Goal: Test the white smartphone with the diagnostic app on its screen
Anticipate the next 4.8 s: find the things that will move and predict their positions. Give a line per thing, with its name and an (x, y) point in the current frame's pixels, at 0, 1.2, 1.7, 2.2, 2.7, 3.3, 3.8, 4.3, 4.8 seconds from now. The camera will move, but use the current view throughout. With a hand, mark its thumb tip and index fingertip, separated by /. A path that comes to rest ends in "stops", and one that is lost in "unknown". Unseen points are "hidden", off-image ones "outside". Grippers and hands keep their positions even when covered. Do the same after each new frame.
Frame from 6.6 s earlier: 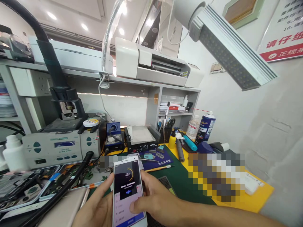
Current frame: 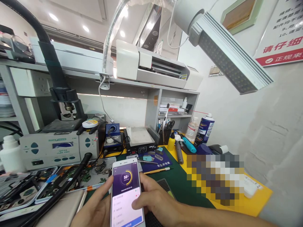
white smartphone: (127, 195) (127, 197) (127, 198) (127, 198) (127, 200) (129, 191) (126, 187) (126, 192) (125, 194)
right hand: (133, 211)/(123, 185) (135, 212)/(122, 183) (132, 214)/(120, 182) (131, 195)/(121, 181) (132, 215)/(121, 184) (142, 189)/(124, 179) (142, 195)/(122, 177) (138, 187)/(122, 181) (134, 179)/(122, 182)

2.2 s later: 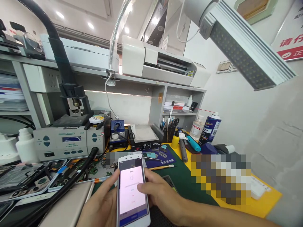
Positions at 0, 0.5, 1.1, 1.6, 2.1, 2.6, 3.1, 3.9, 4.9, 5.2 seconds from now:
white smartphone: (133, 192) (133, 193) (135, 185) (131, 181) (131, 186) (131, 188) stops
right hand: (136, 189)/(126, 176) (138, 208)/(126, 178) (147, 184)/(129, 174) (147, 190)/(128, 172) (143, 182)/(128, 176) (139, 174)/(127, 176) (140, 175)/(127, 176) (140, 175)/(127, 176) (143, 184)/(128, 178) (145, 184)/(128, 178)

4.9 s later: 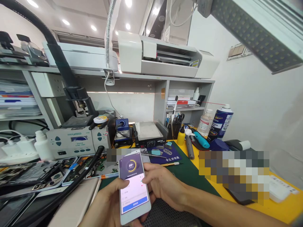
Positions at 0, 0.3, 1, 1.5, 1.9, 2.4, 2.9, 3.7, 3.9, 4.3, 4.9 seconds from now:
left hand: (134, 180)/(145, 179) (135, 186)/(137, 173) (134, 181)/(143, 179) (134, 176)/(146, 182) (134, 176)/(148, 185) (134, 176)/(145, 179) (137, 183)/(141, 179) (131, 182)/(144, 180) (133, 177)/(145, 178) (133, 175)/(146, 179) (134, 174)/(147, 180)
right hand: (144, 183)/(130, 176) (146, 183)/(131, 175) (143, 180)/(130, 176) (142, 179)/(129, 175) (142, 180)/(129, 175) (144, 184)/(129, 174) (138, 187)/(129, 176) (142, 187)/(130, 176) (143, 187)/(130, 177) (143, 185)/(130, 177) (142, 184)/(131, 177)

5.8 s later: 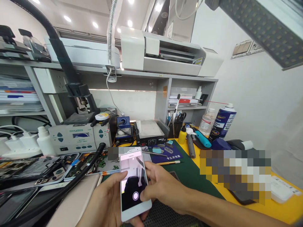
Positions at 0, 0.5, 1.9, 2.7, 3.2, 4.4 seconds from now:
left hand: (134, 173)/(144, 171) (133, 168)/(147, 171) (134, 168)/(147, 169) (132, 167)/(144, 168) (133, 169)/(144, 165) (133, 179)/(149, 176)
right hand: (139, 200)/(130, 172) (135, 197)/(132, 176) (138, 197)/(130, 175) (146, 195)/(131, 173) (132, 202)/(131, 175) (143, 185)/(133, 172)

